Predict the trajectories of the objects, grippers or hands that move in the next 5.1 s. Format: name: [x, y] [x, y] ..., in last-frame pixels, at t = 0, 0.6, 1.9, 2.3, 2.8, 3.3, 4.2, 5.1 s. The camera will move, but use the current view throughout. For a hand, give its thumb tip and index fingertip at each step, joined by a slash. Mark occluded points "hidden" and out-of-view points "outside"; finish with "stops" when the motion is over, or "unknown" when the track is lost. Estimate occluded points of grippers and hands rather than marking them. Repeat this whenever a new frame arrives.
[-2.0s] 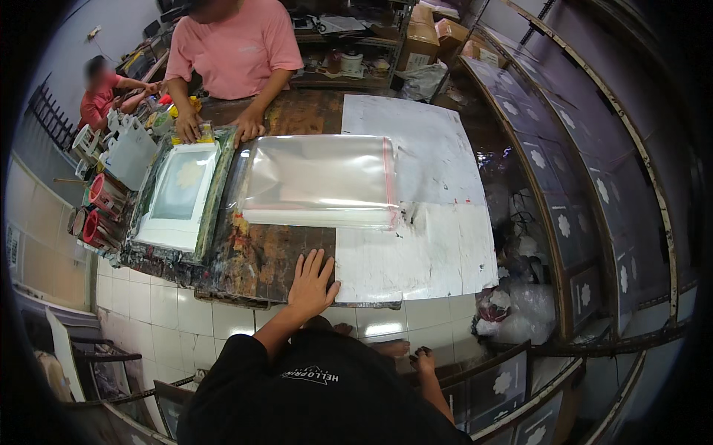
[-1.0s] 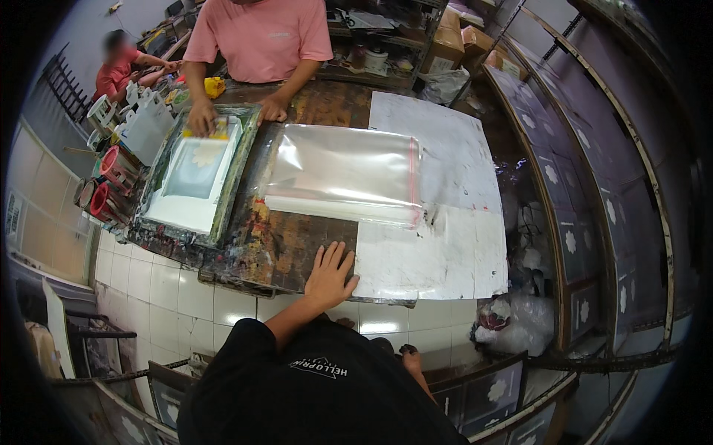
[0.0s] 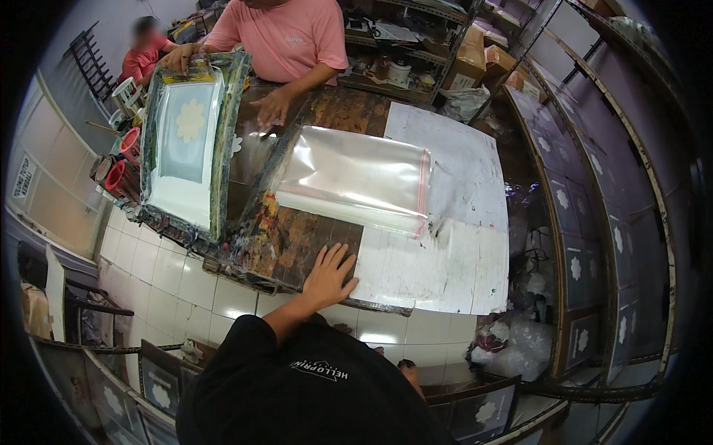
clear plastic bag with white flower print: [250, 150] [250, 150] [450, 370] [512, 399] [520, 381] [492, 407] [479, 413] [480, 414]
left hand: [355, 281]/[352, 255] [349, 239]/[359, 199] [410, 413]/[432, 418] [440, 362]/[464, 355] [442, 303]/[457, 285] [443, 302]/[455, 280] unknown
right hand: [400, 361]/[402, 360] [401, 367]/[403, 366] [450, 406]/[453, 399] [473, 423]/[483, 418] [486, 403]/[497, 406] [446, 432]/[442, 436] [433, 433]/[425, 435] [417, 385]/[421, 384]

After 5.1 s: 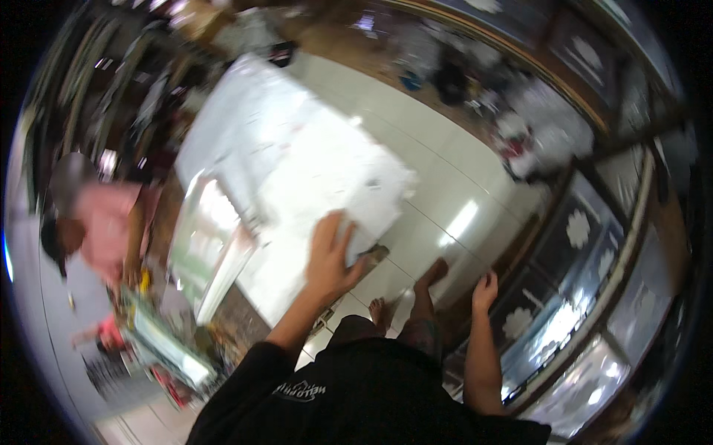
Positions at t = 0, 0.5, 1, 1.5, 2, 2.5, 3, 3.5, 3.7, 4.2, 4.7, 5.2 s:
clear plastic bag with white flower print: hidden [151, 339] [151, 339] [185, 305] [201, 331] [299, 385] [423, 374] [509, 311] [531, 325] [550, 355] stops
left hand: [361, 256]/[351, 224] [318, 322]/[308, 304] [240, 334]/[212, 323] [236, 289]/[231, 282] [254, 310]/[251, 298] [360, 395]/[375, 388] [323, 351]/[326, 335] [310, 323]/[292, 296] [313, 321]/[293, 297] [299, 318]/[278, 294] stops
right hand: [484, 277]/[489, 270] [444, 301]/[446, 295] [414, 310]/[416, 305] [422, 329]/[423, 325] [387, 328]/[390, 317] [379, 353]/[378, 340] [478, 368]/[489, 350] [532, 345]/[546, 340] [532, 369]/[543, 371] [531, 397]/[533, 397] [530, 395]/[537, 402] [524, 387]/[532, 389]

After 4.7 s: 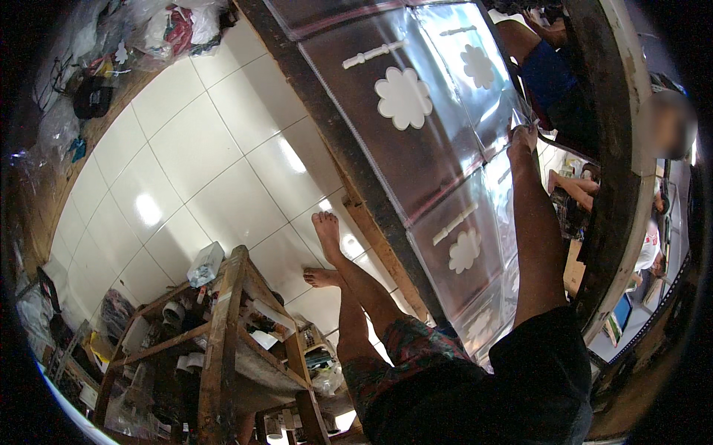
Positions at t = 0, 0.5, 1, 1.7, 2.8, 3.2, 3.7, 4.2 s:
clear plastic bag with white flower print: hidden hidden hidden hidden outside outside outside [430, 437]
right hand: [519, 125]/[532, 121] [509, 131]/[517, 121] [460, 146]/[466, 126] [336, 318]/[321, 309] [331, 346]/[317, 334] [360, 340]/[348, 329] outside [490, 335]/[475, 320]

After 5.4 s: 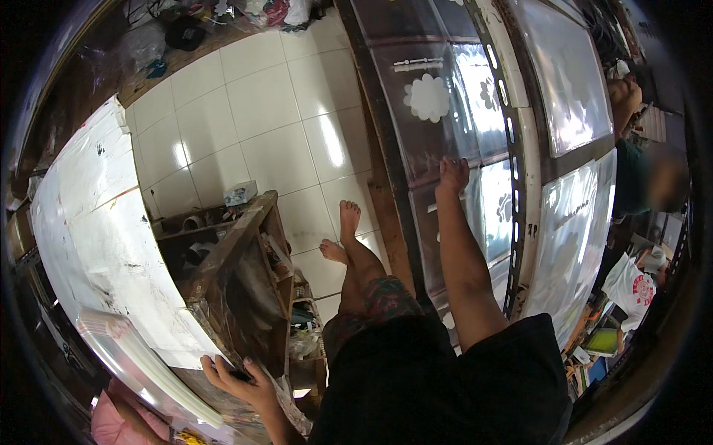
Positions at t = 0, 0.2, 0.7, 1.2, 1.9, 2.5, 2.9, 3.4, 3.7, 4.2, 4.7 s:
clear plastic bag with white flower print: hidden hidden hidden hidden hidden outside outside [194, 416] [238, 441] [329, 414] [400, 308]
right hand: [448, 158]/[462, 157] [451, 158]/[459, 156] [451, 161]/[457, 156] [435, 168]/[444, 160] [374, 233]/[373, 229] [372, 234]/[372, 232] [373, 269]/[376, 263] [388, 261]/[388, 258] [365, 317]/[352, 300] [363, 336]/[348, 325] [454, 259]/[450, 242]

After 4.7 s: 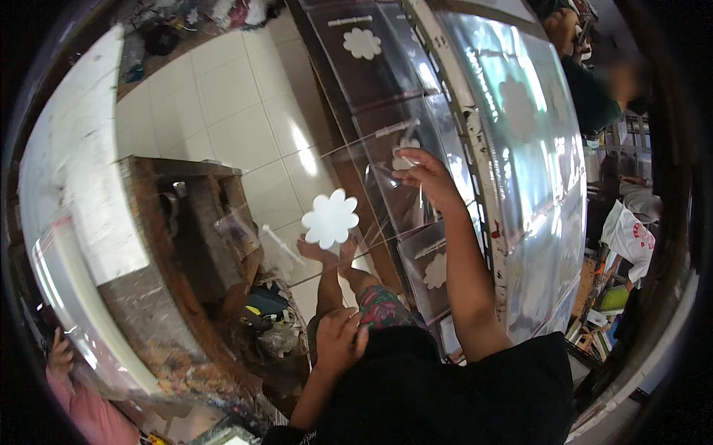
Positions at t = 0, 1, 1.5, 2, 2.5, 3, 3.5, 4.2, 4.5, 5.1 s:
clear plastic bag with white flower print: [348, 209] [463, 169] [473, 158] [463, 144] stops
left hand: [364, 329]/[357, 313] [347, 323]/[335, 313] [347, 322]/[339, 313] [346, 323]/[337, 314] [346, 322]/[337, 314] [347, 319]/[338, 311] [361, 309]/[354, 304] [208, 331]/[178, 332] [229, 311]/[188, 321] [223, 318]/[187, 322]
right hand: [412, 171]/[402, 152] [495, 216]/[500, 214] [503, 208]/[506, 205] [496, 187]/[505, 185] [495, 193]/[504, 186] [479, 193]/[482, 184] [337, 230]/[329, 223] [354, 196]/[352, 194] [341, 174]/[343, 176] [325, 166]/[320, 162]

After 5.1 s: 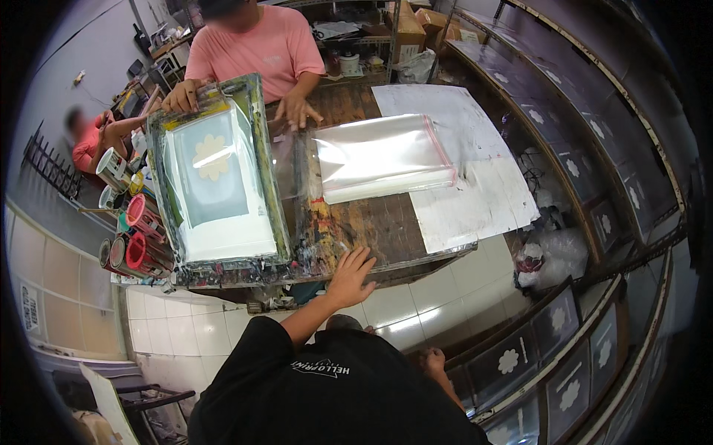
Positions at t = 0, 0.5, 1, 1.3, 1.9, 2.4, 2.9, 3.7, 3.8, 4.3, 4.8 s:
clear plastic bag with white flower print: [290, 165] [357, 169] [402, 228] [422, 294] [397, 361] [425, 400] [421, 405] stops
left hand: [372, 284]/[373, 257] [394, 195]/[404, 172] [420, 272]/[438, 260] [406, 346]/[428, 342] [319, 365]/[343, 362] [270, 338]/[277, 335] [272, 336]/[280, 333] [271, 340]/[278, 335] [271, 340]/[278, 335] [271, 339]/[277, 335] [310, 350]/[316, 345]
right hand: [426, 350]/[428, 347] [428, 351]/[429, 350] [459, 331]/[455, 317] [453, 335]/[455, 323] [408, 395]/[426, 389] [405, 430]/[412, 440] [389, 431]/[390, 438] [380, 418]/[387, 423] [379, 412]/[387, 417] [378, 405]/[389, 411] [363, 380]/[374, 379]

